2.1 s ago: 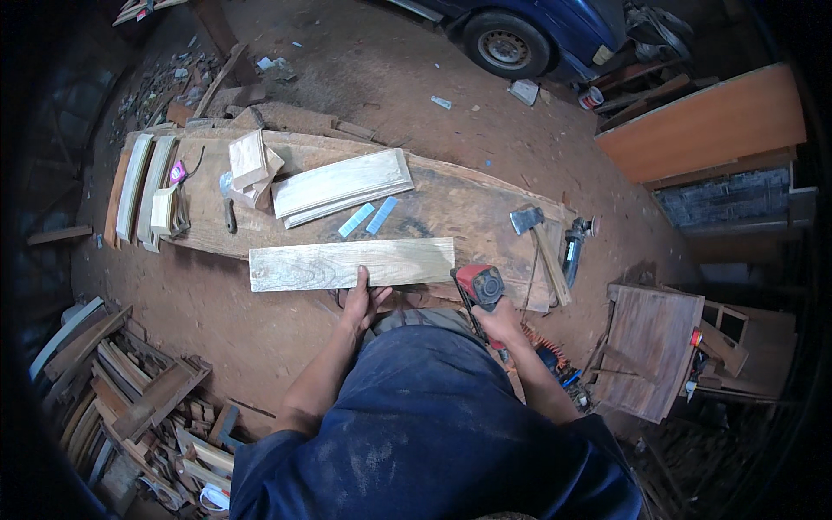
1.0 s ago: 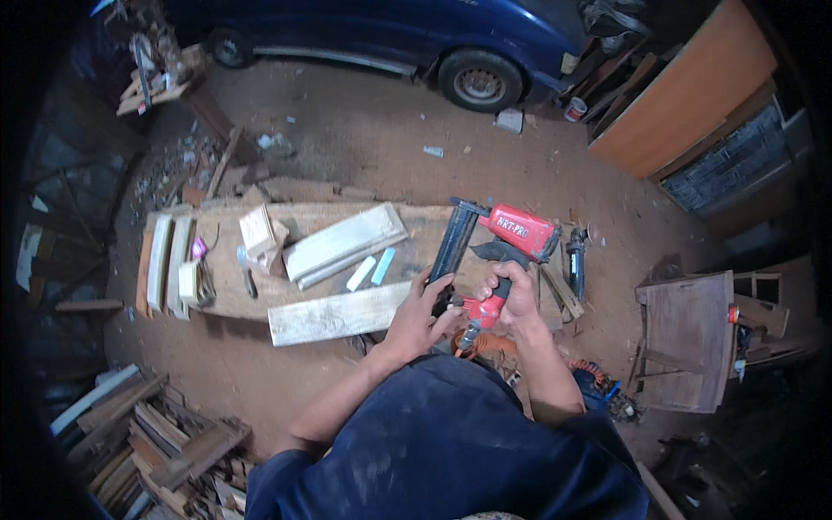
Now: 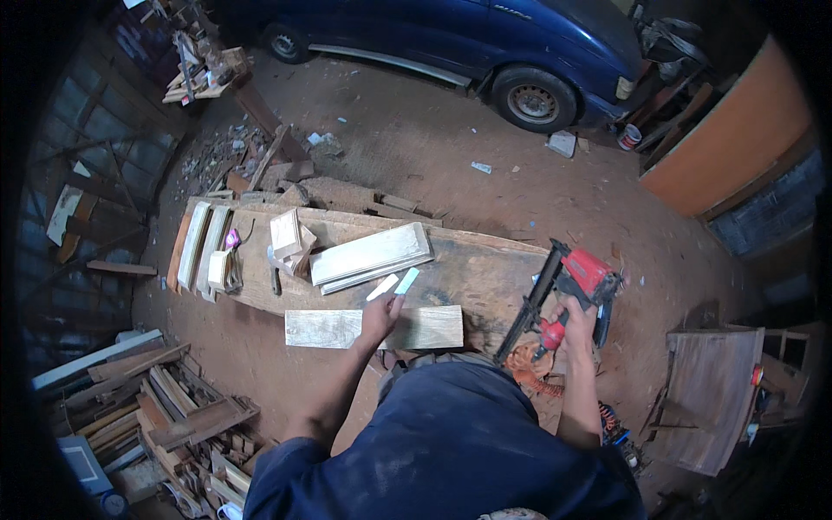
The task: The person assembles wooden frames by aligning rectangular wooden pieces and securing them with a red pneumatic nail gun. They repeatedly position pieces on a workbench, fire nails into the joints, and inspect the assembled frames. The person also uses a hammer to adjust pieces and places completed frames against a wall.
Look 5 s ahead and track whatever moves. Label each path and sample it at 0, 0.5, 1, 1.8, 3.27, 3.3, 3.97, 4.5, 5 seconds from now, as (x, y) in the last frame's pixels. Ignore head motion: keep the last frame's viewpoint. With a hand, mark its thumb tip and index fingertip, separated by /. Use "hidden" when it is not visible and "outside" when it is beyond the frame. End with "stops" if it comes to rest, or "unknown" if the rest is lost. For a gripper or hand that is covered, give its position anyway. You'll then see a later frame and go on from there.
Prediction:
red pneumatic nail gun: (569, 291) (581, 307) (552, 281) (542, 294) (513, 303) (511, 306) (493, 327) (489, 329) (496, 334)
strip of nails: (407, 281) (413, 280) (450, 251) (499, 275) hidden hidden hidden hidden hidden
left hand: (404, 301)/(399, 303) (404, 289)/(400, 285) (447, 259)/(445, 255) (506, 274)/(498, 271) (424, 305)/(416, 285) (420, 313)/(411, 290) (414, 343)/(403, 311) stops
right hand: (562, 299)/(563, 295) (572, 316)/(574, 310) (546, 292)/(548, 288) (534, 303)/(532, 296) (499, 321)/(498, 323) (498, 324)/(498, 326) (487, 341)/(488, 344) (485, 346)/(488, 346) (488, 350)/(495, 352)

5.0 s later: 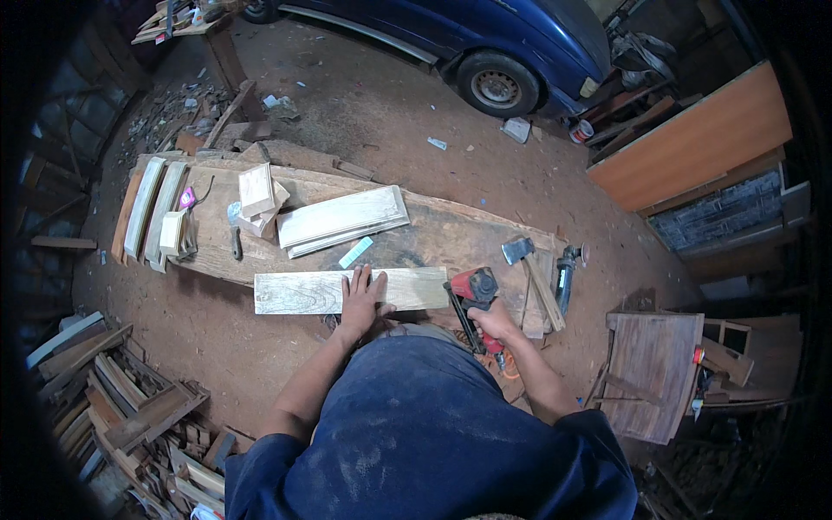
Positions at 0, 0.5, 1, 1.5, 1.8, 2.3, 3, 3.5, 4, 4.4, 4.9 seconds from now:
red pneumatic nail gun: (474, 296) (474, 305) (472, 303) (471, 312) (471, 312) (472, 316) (474, 318) (503, 329) (506, 352) (501, 340) (491, 312)
rectangular wooden frame: (351, 291) (350, 291) (349, 291) (350, 291) (351, 290) (350, 290) (352, 291) (346, 294) (355, 298) (368, 292) (370, 290)
left hand: (393, 308)/(383, 274) (392, 307)/(382, 274) (392, 308)/(381, 274) (393, 308)/(382, 275) (392, 308)/(382, 275) (392, 308)/(382, 274) (393, 314)/(384, 273) (367, 285)/(372, 277) (375, 317)/(379, 295) (371, 308)/(355, 288) (383, 290)/(362, 286)
right hand: (469, 312)/(473, 315) (471, 318)/(474, 321) (468, 318)/(472, 318) (468, 328)/(472, 324) (466, 327)/(471, 323) (468, 332)/(471, 330) (471, 334)/(476, 334) (496, 340)/(496, 341) (498, 363)/(497, 364) (493, 353)/(493, 354) (482, 325)/(485, 328)

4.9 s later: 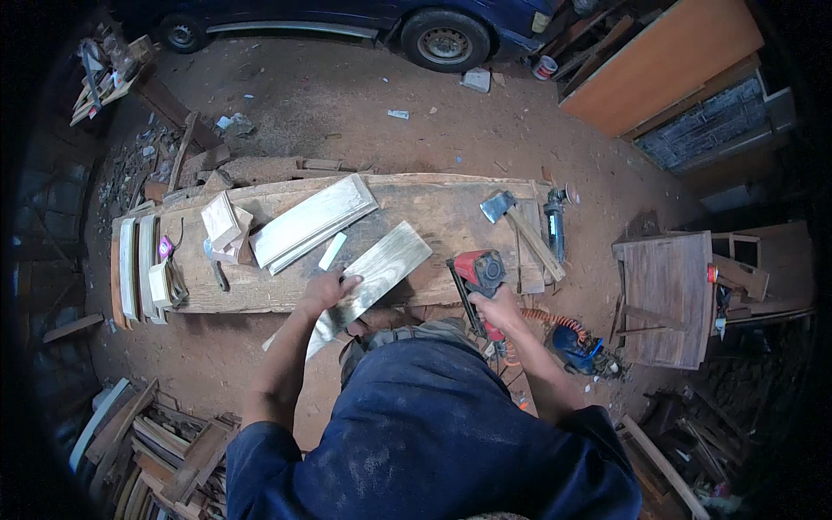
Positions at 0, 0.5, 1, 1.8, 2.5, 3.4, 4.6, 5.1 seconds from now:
red pneumatic nail gun: (478, 281) (441, 250) (430, 241) (436, 247) (445, 252) (457, 261) (441, 291) (277, 285)
rectangular wooden frame: (355, 286) (342, 296) (339, 300) (337, 301) (340, 299) (343, 297) (306, 291) (319, 286)
left hand: (365, 284)/(346, 284) (362, 274)/(346, 280) (364, 273)/(349, 277) (363, 272)/(348, 281) (364, 273)/(347, 276) (365, 272)/(348, 276) (308, 295)/(286, 283) (299, 313)/(281, 297)
right hand: (472, 297)/(476, 299) (442, 267)/(449, 266) (430, 256)/(436, 249) (437, 263)/(444, 256) (444, 269)/(452, 260) (457, 275)/(464, 272) (450, 302)/(452, 301) (300, 288)/(310, 289)

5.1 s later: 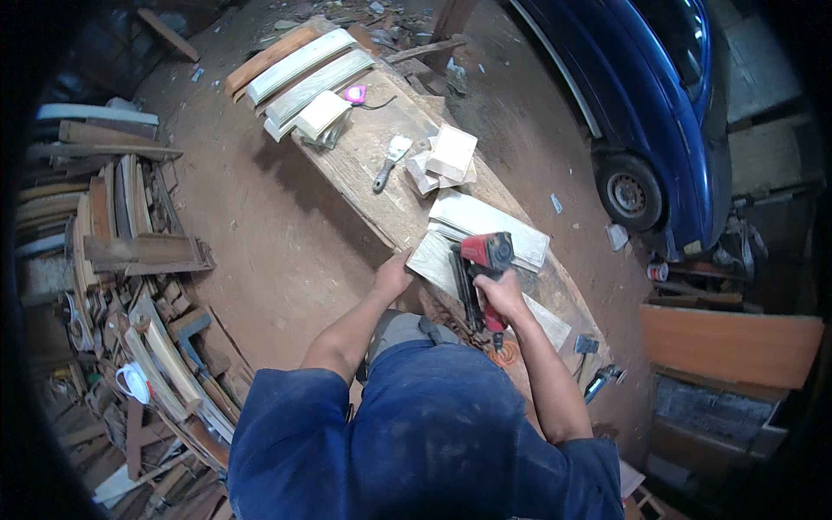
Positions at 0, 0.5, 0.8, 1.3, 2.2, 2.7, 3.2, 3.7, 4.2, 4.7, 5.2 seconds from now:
red pneumatic nail gun: (482, 265) (464, 245) (455, 262) (445, 272) (495, 288) (563, 373) (543, 355) (531, 360) stops
rectangular wooden frame: (491, 294) (462, 283) (478, 287) (488, 292) (481, 290) (504, 301) (509, 307) (514, 307) (513, 307) (504, 307) (511, 310)
wooden-handled hatchet: (584, 361) (584, 361) (584, 361) (584, 361) (584, 361) (584, 361) (584, 361) (564, 359) (537, 372) (512, 350) (531, 332)
left hand: (411, 274)/(410, 248) (409, 274)/(410, 251) (407, 274)/(410, 251) (411, 272)/(411, 251) (405, 274)/(405, 260) (485, 298)/(466, 295) (508, 342)/(538, 298) (500, 336)/(537, 299) (505, 342)/(536, 301) (501, 342)/(533, 301) (505, 333)/(537, 299)
right hand: (479, 280)/(482, 288) (458, 260)/(462, 266) (451, 278)/(454, 275) (442, 290)/(446, 281) (490, 305)/(492, 303) (554, 373)/(553, 377) (531, 360)/(550, 358) (562, 374)/(575, 371) (554, 379)/(551, 377) (549, 362)/(543, 367) (561, 358)/(558, 365)

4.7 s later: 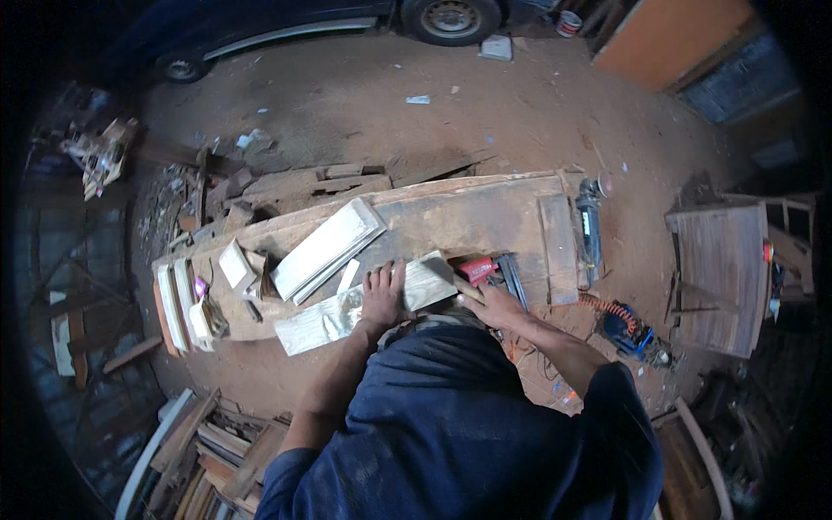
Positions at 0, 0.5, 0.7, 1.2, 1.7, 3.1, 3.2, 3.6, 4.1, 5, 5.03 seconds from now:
rectangular wooden frame: (365, 305) (370, 304) (406, 290) (433, 345) (522, 509) outside outside outside outside stops
wooden-handled hatchet: (463, 286) (488, 238) (507, 235) (524, 241) stops
left hand: (418, 313)/(399, 257) (408, 307)/(393, 257) (385, 320)/(364, 256) (361, 395)/(348, 302) (411, 481)/(471, 431) outside outside outside (596, 447)/(587, 446) (587, 468)/(579, 467) (590, 470)/(581, 469)
right hand: (462, 294)/(480, 290) (493, 260)/(510, 259) (505, 264)/(526, 249) (459, 357)/(484, 334) (512, 497)/(532, 495) outside outside outside unknown

